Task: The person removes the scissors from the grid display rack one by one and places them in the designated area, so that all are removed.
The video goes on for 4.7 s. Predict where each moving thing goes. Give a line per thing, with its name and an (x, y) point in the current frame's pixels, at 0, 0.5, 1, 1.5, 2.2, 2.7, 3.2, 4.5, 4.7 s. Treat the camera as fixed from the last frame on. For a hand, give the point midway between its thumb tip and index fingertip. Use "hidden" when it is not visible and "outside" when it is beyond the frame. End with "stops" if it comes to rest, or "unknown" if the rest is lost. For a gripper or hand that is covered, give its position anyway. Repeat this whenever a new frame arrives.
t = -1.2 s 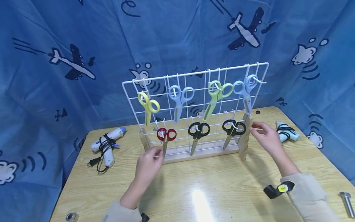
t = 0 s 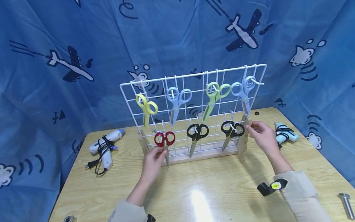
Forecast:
red-handled scissors: (165, 146) (186, 164) (223, 181) (236, 190) (241, 195) stops
left hand: (168, 149) (187, 167) (222, 182) (236, 190) (239, 195) (238, 194) (206, 154) (194, 141) (194, 143)

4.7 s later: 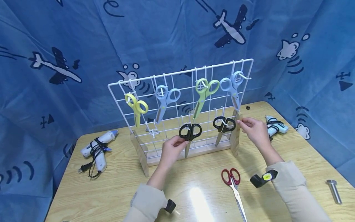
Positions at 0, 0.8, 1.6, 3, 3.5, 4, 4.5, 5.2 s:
black-handled scissors: (189, 140) (194, 157) (213, 188) (220, 192) stops
left hand: (187, 140) (192, 156) (211, 184) (217, 190) (215, 161) (213, 135) (217, 132) (220, 138)

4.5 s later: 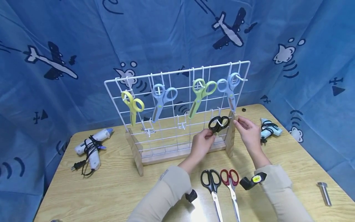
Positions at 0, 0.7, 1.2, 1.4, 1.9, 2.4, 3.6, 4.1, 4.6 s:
black-handled scissors: (215, 131) (217, 137) (213, 153) (203, 161) (188, 183) (189, 192) (195, 194) stops
left hand: (213, 133) (215, 139) (211, 153) (202, 161) (188, 181) (189, 189) (195, 194) (188, 178) (137, 125)

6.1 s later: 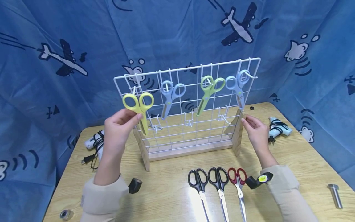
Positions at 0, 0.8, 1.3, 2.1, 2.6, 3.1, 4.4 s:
yellow safety scissors: (141, 112) (158, 159) (169, 182) (179, 194) (180, 195) stops
left hand: (144, 112) (157, 155) (170, 177) (178, 188) (179, 189) (180, 189) (163, 116)

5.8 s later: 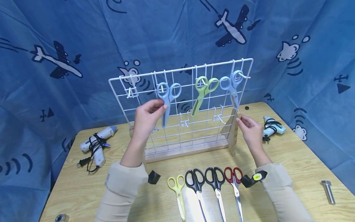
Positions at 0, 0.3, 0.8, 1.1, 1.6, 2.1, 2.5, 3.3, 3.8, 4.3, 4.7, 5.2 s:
light blue safety scissors: (167, 103) (169, 106) (164, 125) (155, 144) (151, 177) (153, 193) (157, 196) (162, 195) stops
left hand: (167, 105) (169, 108) (164, 128) (156, 147) (151, 174) (155, 189) (159, 191) (159, 190) (180, 157) (194, 111) (199, 101) (201, 101)

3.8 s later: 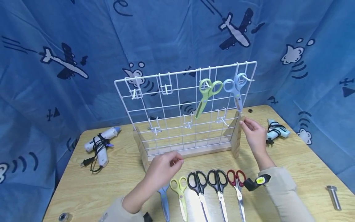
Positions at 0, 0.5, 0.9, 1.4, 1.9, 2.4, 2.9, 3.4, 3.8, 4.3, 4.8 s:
light green safety scissors: (205, 99) (205, 99) (205, 98) (206, 99) (205, 110) (174, 135) (136, 164) (134, 189) (138, 200) (143, 199) (147, 198)
left hand: (182, 158) (197, 113) (202, 103) (205, 103) (203, 113) (173, 138) (138, 163) (136, 186) (141, 194) (145, 194) (146, 195)

